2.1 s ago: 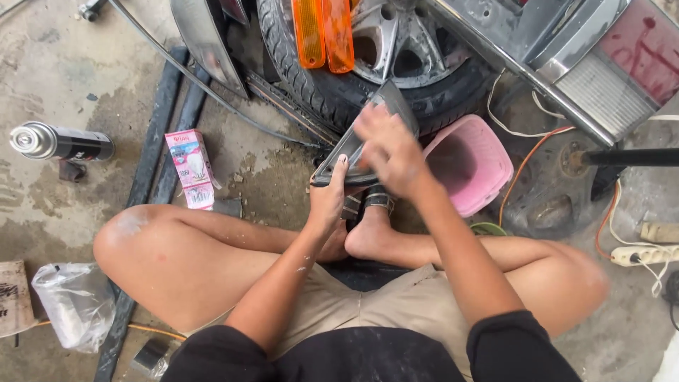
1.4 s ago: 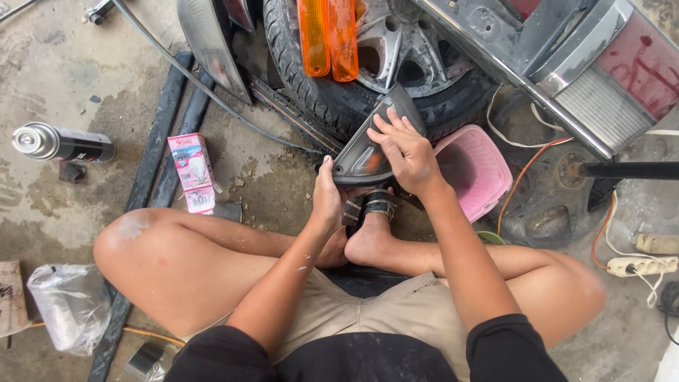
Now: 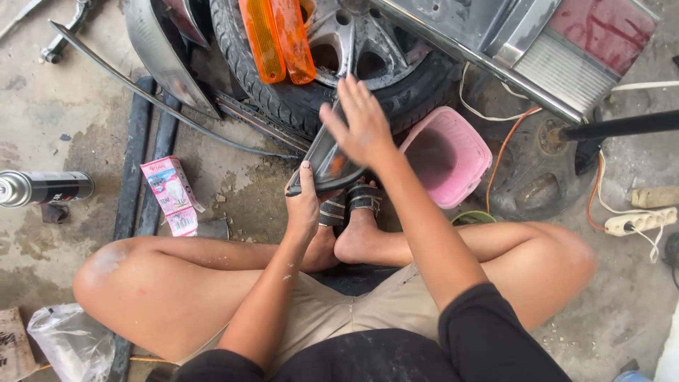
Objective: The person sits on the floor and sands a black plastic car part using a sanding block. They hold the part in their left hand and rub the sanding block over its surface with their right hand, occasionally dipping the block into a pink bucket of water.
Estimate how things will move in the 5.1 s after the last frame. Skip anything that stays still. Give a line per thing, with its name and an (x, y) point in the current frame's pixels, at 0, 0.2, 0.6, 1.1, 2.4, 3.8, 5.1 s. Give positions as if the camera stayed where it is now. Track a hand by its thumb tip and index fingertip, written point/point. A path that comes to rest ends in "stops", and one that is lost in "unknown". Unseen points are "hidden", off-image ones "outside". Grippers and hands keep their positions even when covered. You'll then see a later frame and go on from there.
dark triangular car corner light: (331, 152) (333, 149) (330, 148) (334, 145) (337, 132) (346, 134) (337, 135)
left hand: (306, 164)/(318, 161) (306, 163)/(317, 161) (303, 161)/(316, 159) (306, 159)/(318, 157) (303, 158)/(317, 157) (302, 155)/(315, 158) (290, 162)/(309, 165)
right hand: (318, 116)/(336, 82) (329, 114)/(335, 87) (335, 97)/(331, 83) (348, 97)/(350, 74) (326, 171)/(338, 121) (332, 190)/(356, 148) (356, 135)/(389, 107)

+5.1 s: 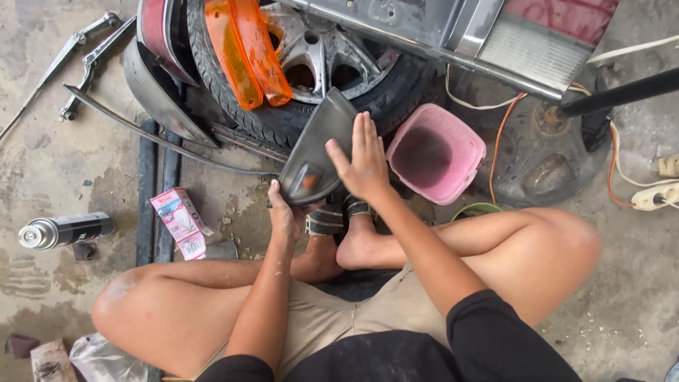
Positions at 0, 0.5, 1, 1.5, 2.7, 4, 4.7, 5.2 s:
left hand: (276, 178)/(296, 178) (276, 179)/(295, 176) (276, 180)/(296, 177) (275, 179)/(294, 175) (278, 180)/(295, 176) (273, 179)/(284, 175) (279, 174)/(292, 171) (278, 171)/(288, 167)
right hand: (327, 145)/(358, 114) (325, 141)/(358, 111) (320, 144)/(356, 112) (315, 160)/(360, 133) (307, 159)/(335, 117) (276, 192)/(283, 151) (298, 148)/(300, 115) (305, 157)/(303, 124)

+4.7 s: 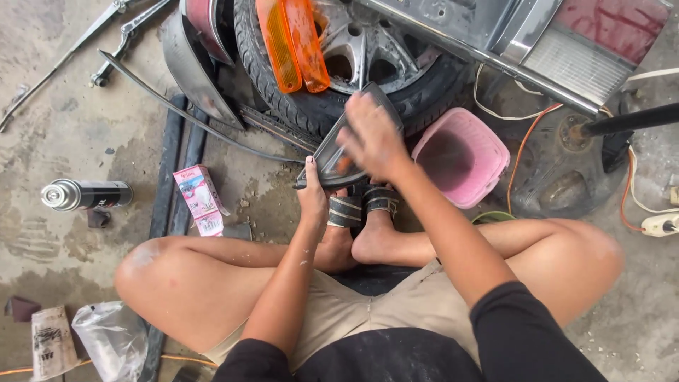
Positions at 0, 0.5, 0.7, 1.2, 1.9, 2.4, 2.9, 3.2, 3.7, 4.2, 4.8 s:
dark triangular car corner light: (344, 143) (344, 144) (343, 146) (355, 138) (352, 137) (347, 141) (349, 138) (355, 131) (343, 143) stops
right hand: (337, 134)/(344, 101) (342, 144)/(345, 111) (360, 122)/(357, 99) (393, 155)/(386, 130) (369, 160)/(363, 131) (370, 113)/(370, 86) (327, 159)/(338, 112) (325, 164)/(331, 118) (341, 137)/(351, 96) (353, 127)/(361, 89) (331, 153)/(331, 112)

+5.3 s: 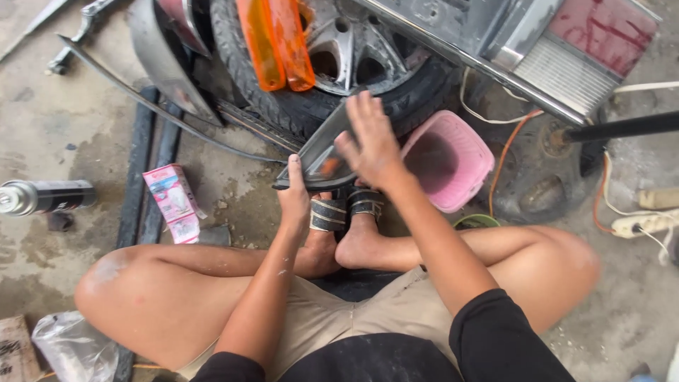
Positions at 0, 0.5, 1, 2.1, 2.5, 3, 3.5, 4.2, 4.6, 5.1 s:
left hand: (294, 158)/(301, 158) (292, 158)/(302, 156) (290, 153)/(301, 158) (297, 157)/(306, 157) (292, 156)/(302, 159) (284, 161)/(299, 160) (279, 159)/(297, 157) (285, 153)/(294, 153) (291, 154)/(303, 156) (286, 152)/(302, 155)
right hand: (340, 137)/(349, 100) (351, 129)/(354, 95) (345, 143)/(349, 108) (348, 130)/(352, 96) (319, 194)/(323, 136) (318, 159)/(320, 112) (338, 168)/(340, 127) (318, 194)/(321, 142) (362, 118)/(363, 90) (319, 179)/(307, 145)

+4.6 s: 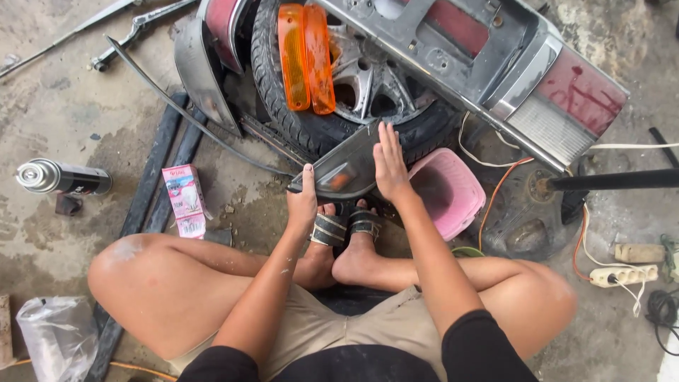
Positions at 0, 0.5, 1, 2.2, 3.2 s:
dark triangular car corner light: (347, 163) (347, 158) (367, 162) (370, 163) (375, 164)
small dark sanding block: hidden hidden (401, 173) (442, 190) (404, 178)
left hand: (309, 169)/(319, 172) (304, 166)/(316, 171) (330, 172)/(341, 173) (330, 187)/(336, 181) (334, 179)/(342, 181)
right hand: (377, 145)/(379, 122) (332, 193)/(326, 161) (399, 188)/(399, 155) (437, 190)/(436, 184) (420, 186)/(405, 164)

